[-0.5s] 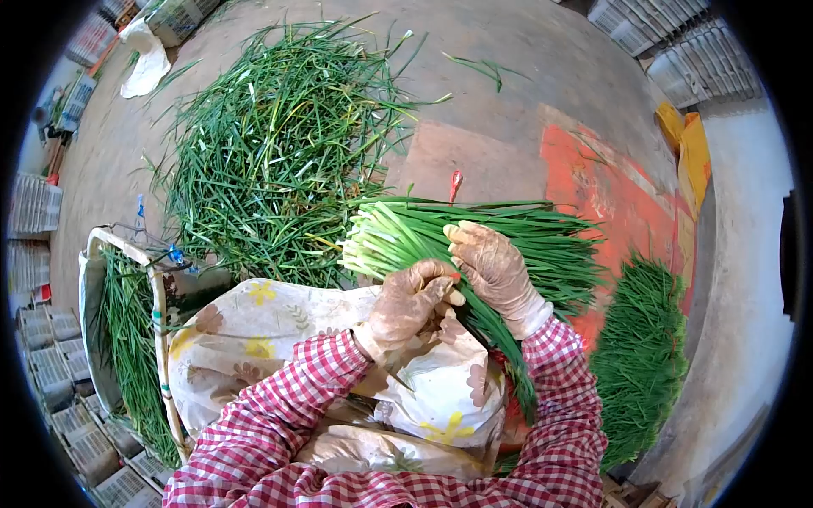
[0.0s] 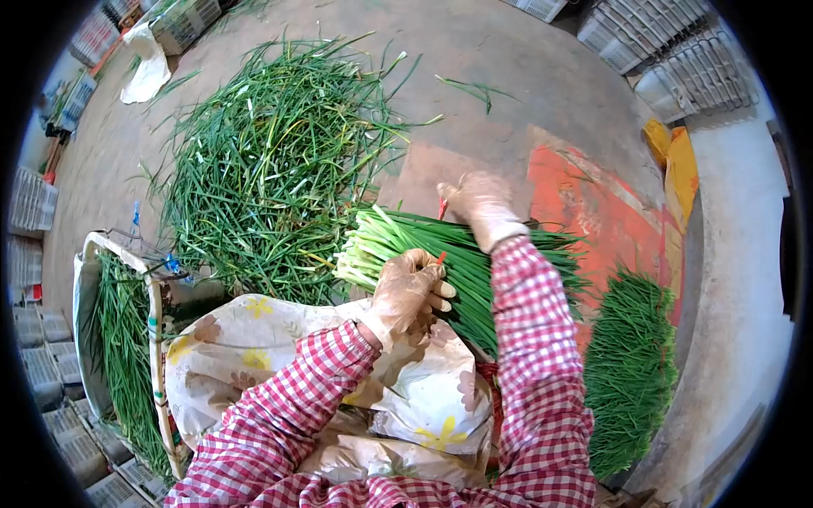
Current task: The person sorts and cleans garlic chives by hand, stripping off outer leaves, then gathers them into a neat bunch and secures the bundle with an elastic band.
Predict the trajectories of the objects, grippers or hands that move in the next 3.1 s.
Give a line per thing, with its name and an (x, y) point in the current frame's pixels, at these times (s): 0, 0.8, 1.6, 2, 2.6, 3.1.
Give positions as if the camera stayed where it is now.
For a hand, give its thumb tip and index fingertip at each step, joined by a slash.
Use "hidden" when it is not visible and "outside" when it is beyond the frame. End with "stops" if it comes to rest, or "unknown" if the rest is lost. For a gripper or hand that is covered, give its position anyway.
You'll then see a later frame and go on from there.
red elastic band: (442, 235) (432, 248) (422, 247) (427, 244) (430, 253) (441, 263)
left hand: (440, 266)/(439, 272) (440, 268)/(444, 269) (432, 235)/(439, 242) (436, 244)/(439, 245) (454, 289)/(426, 191) (415, 298)/(414, 217)
right hand: (446, 189)/(464, 192) (426, 233)/(423, 238) (434, 240)/(427, 234) (435, 246)/(427, 245) (433, 241)/(431, 244) (464, 256)/(460, 254)

